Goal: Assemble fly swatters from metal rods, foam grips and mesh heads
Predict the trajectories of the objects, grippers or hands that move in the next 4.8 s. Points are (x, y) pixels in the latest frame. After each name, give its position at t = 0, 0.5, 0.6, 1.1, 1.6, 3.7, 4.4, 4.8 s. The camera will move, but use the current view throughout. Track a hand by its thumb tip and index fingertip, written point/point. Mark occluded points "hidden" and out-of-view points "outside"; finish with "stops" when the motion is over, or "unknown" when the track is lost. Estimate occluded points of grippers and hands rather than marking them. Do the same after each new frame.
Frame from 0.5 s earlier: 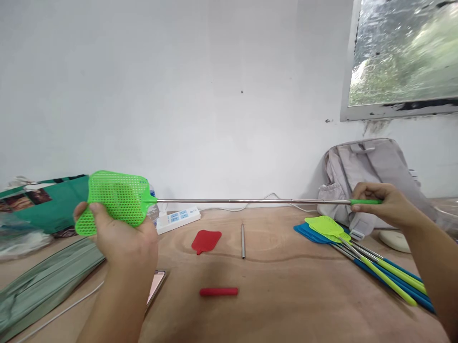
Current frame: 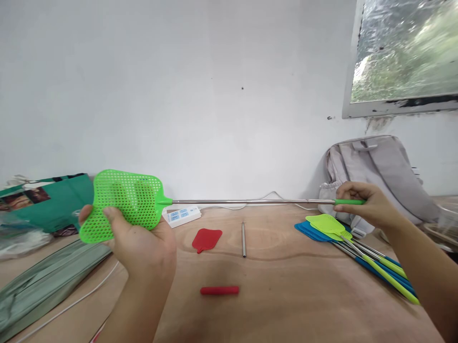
green telescopic fly swatter: (225, 201) (221, 202) (221, 202) (225, 218) (231, 227) (357, 244) (373, 251) (373, 251)
red foam grip: (220, 291) (220, 291) (220, 291) (220, 291) (220, 291) (226, 291) (242, 263) (248, 251)
telescopic metal rod: (243, 240) (243, 240) (243, 240) (243, 240) (243, 240) (243, 240) (246, 239) (256, 237)
right hand: (331, 210)/(339, 200) (330, 209)/(349, 206) (331, 208)/(350, 206) (308, 220)/(323, 216) (297, 234)/(314, 229) (332, 221)/(333, 224) (255, 263)/(247, 260) (266, 244)/(261, 238)

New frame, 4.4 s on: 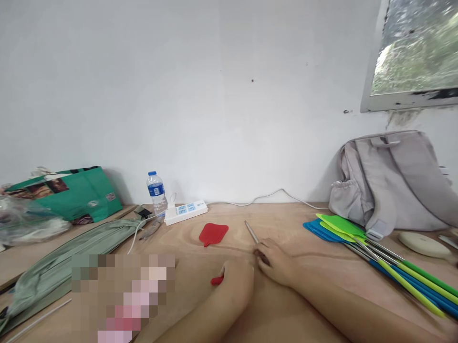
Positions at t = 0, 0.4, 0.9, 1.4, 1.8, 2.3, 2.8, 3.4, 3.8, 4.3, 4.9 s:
red foam grip: (248, 259) (255, 247) (258, 253) (263, 249) (262, 251) (266, 259) (276, 271) (282, 263) (286, 257) (287, 268) (288, 260)
telescopic metal rod: (253, 234) (263, 233) (274, 226) (285, 228) (283, 229) (289, 245) (290, 258) (291, 269) (292, 245) (283, 231) (273, 240)
red mesh swatter head: (213, 233) (213, 233) (213, 233) (213, 233) (213, 233) (213, 233) (213, 233) (213, 233) (213, 233) (213, 233) (236, 236)
right hand: (261, 259)/(253, 256) (273, 241)/(267, 235) (274, 232)/(271, 228) (277, 233)/(279, 230) (274, 240)/(276, 235) (300, 217)/(306, 229) (301, 233)/(307, 248) (298, 248)/(305, 259) (285, 244)/(289, 254) (275, 234)/(278, 245) (287, 270)/(275, 247)

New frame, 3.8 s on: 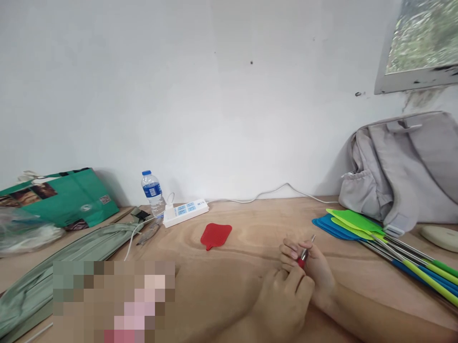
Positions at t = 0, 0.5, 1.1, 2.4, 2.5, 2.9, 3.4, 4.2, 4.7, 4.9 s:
red foam grip: (301, 265) (302, 276) (300, 263) (304, 278) (305, 278) (304, 278) (303, 268) (315, 267) stops
telescopic metal rod: (307, 251) (294, 232) (281, 241) (272, 264) (273, 264) (272, 263) (276, 267) (285, 263) stops
red mesh swatter head: (216, 235) (216, 235) (241, 238) (247, 244) (247, 244) (247, 243) (245, 251) (247, 258) (252, 259) (251, 259)
left hand: (299, 291)/(306, 289) (236, 242)/(240, 236) (234, 241)/(237, 234) (250, 257)/(257, 245) (250, 256)/(257, 245) (250, 256)/(255, 244) (239, 244)/(236, 225) (255, 265)/(252, 253) (261, 267)/(257, 257) (261, 265)/(255, 248)
right hand: (297, 248)/(301, 257) (285, 235)/(288, 247) (300, 274)/(284, 249) (305, 284)/(288, 275) (305, 284)/(287, 274) (303, 283)/(288, 273) (302, 270)/(295, 271) (305, 270)/(300, 267) (305, 270)/(301, 274) (303, 270)/(300, 274)

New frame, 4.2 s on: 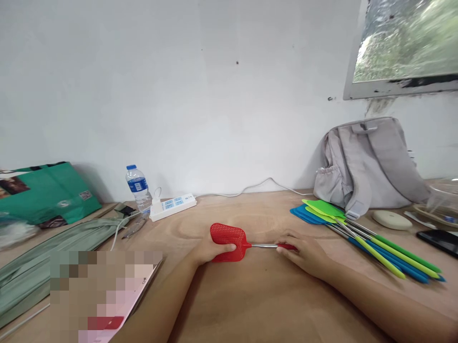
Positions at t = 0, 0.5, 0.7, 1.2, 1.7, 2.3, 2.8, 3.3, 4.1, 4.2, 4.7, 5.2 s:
red foam grip: (288, 247) (289, 250) (288, 249) (285, 248) (280, 250) (283, 246) (274, 253) (277, 246) (287, 238) (287, 238) (324, 252) (327, 250)
telescopic metal rod: (263, 246) (266, 247) (265, 247) (264, 242) (259, 243) (255, 235) (235, 242) (244, 241) (233, 234) (234, 233) (254, 241) (247, 237)
red mesh swatter head: (229, 242) (233, 242) (233, 242) (229, 233) (221, 228) (200, 219) (177, 227) (173, 229) (156, 230) (156, 229) (170, 229) (156, 227)
left hand: (237, 248)/(235, 239) (242, 249)/(239, 242) (242, 248)/(238, 235) (252, 245)/(256, 238) (239, 239)/(247, 237) (242, 241)/(251, 234) (240, 246)/(249, 244) (234, 243)/(242, 242) (214, 236)/(223, 233) (214, 237)/(222, 233) (244, 243)/(246, 238) (225, 237)/(230, 237)
right hand: (279, 250)/(276, 248) (279, 250)/(276, 254) (278, 250)/(276, 254) (276, 248)/(267, 243) (272, 248)/(266, 250) (275, 245)/(270, 246) (268, 256)/(263, 249) (272, 252)/(268, 245) (281, 241)/(276, 238) (282, 240)/(277, 239) (276, 248)/(274, 248) (275, 245)/(272, 246)

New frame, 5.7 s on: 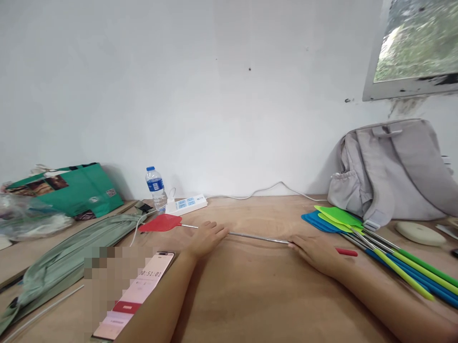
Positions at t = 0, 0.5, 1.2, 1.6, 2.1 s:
red foam grip: (343, 252) (338, 263) (335, 260) (337, 259) (339, 253)
telescopic metal rod: (253, 237) (254, 241) (239, 240) stops
red mesh swatter head: (161, 223) (149, 217) (141, 218) (141, 218) (134, 219)
left hand: (222, 234)/(225, 234) (247, 243)/(250, 243) (228, 239)/(232, 237) (227, 239)/(231, 236) (226, 238)/(227, 235)
right hand: (292, 245)/(287, 245) (283, 252)/(281, 254) (283, 251)/(276, 249) (285, 251)/(279, 250) (292, 254)/(285, 249)

